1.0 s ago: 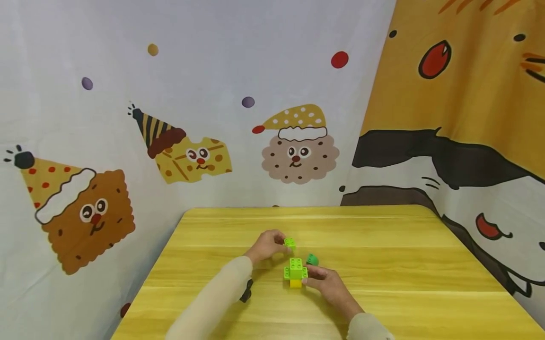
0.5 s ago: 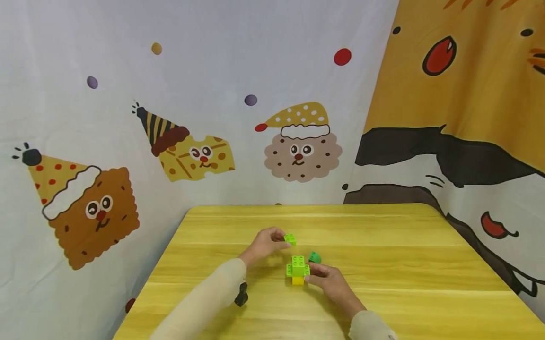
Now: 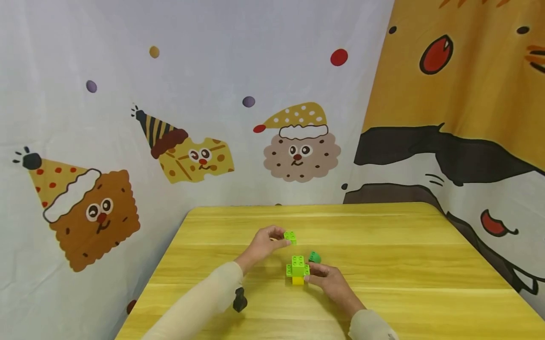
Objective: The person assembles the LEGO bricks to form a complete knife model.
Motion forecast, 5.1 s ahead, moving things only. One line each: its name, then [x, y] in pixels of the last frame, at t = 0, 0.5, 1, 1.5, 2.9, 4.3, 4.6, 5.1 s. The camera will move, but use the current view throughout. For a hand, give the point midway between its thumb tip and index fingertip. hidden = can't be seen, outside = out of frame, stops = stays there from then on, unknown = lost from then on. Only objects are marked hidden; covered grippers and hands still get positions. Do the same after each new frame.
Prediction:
small lime green square brick: [290, 237] [293, 244] [296, 254] stops
left hand: [290, 239] [293, 247] [295, 256] [297, 259] [300, 261] [291, 272] stops

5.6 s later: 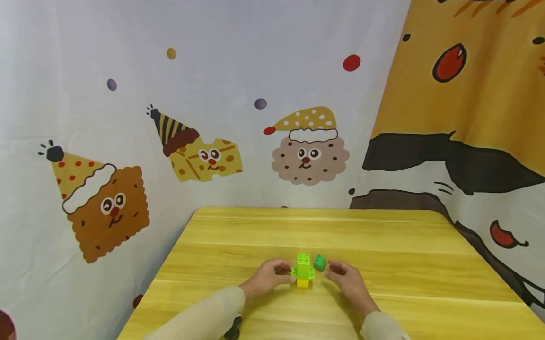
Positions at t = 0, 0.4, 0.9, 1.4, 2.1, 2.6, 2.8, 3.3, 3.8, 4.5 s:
dark green sloped brick: [320, 263] [321, 261] [320, 260] [317, 248] [315, 243] [307, 242] [306, 244] [303, 250] stops
right hand: [329, 269] [326, 264] [323, 264] [320, 250] [316, 244] [309, 243] [306, 246] [304, 252] [303, 254] [303, 257]

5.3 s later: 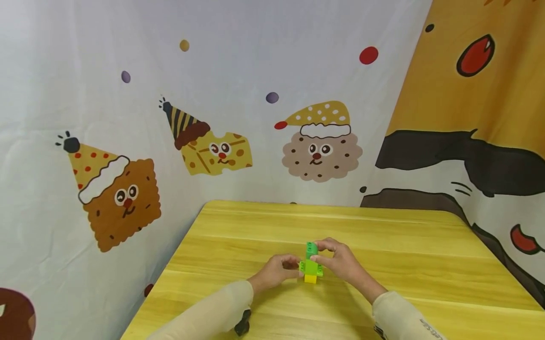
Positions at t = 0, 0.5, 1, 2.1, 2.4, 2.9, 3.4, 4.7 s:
small lime green square brick: [311, 261] [312, 261] [312, 260] [312, 258] [311, 254] [312, 250] stops
dark green sloped brick: [312, 249] [312, 250] [312, 250] [311, 246] [311, 243] [311, 239] stops
left hand: [304, 270] [304, 270] [305, 270] [305, 269] [305, 266] [304, 259] [305, 253] [308, 255]
right hand: [312, 254] [313, 254] [313, 254] [316, 247] [317, 246] [317, 243] [317, 242] [319, 252]

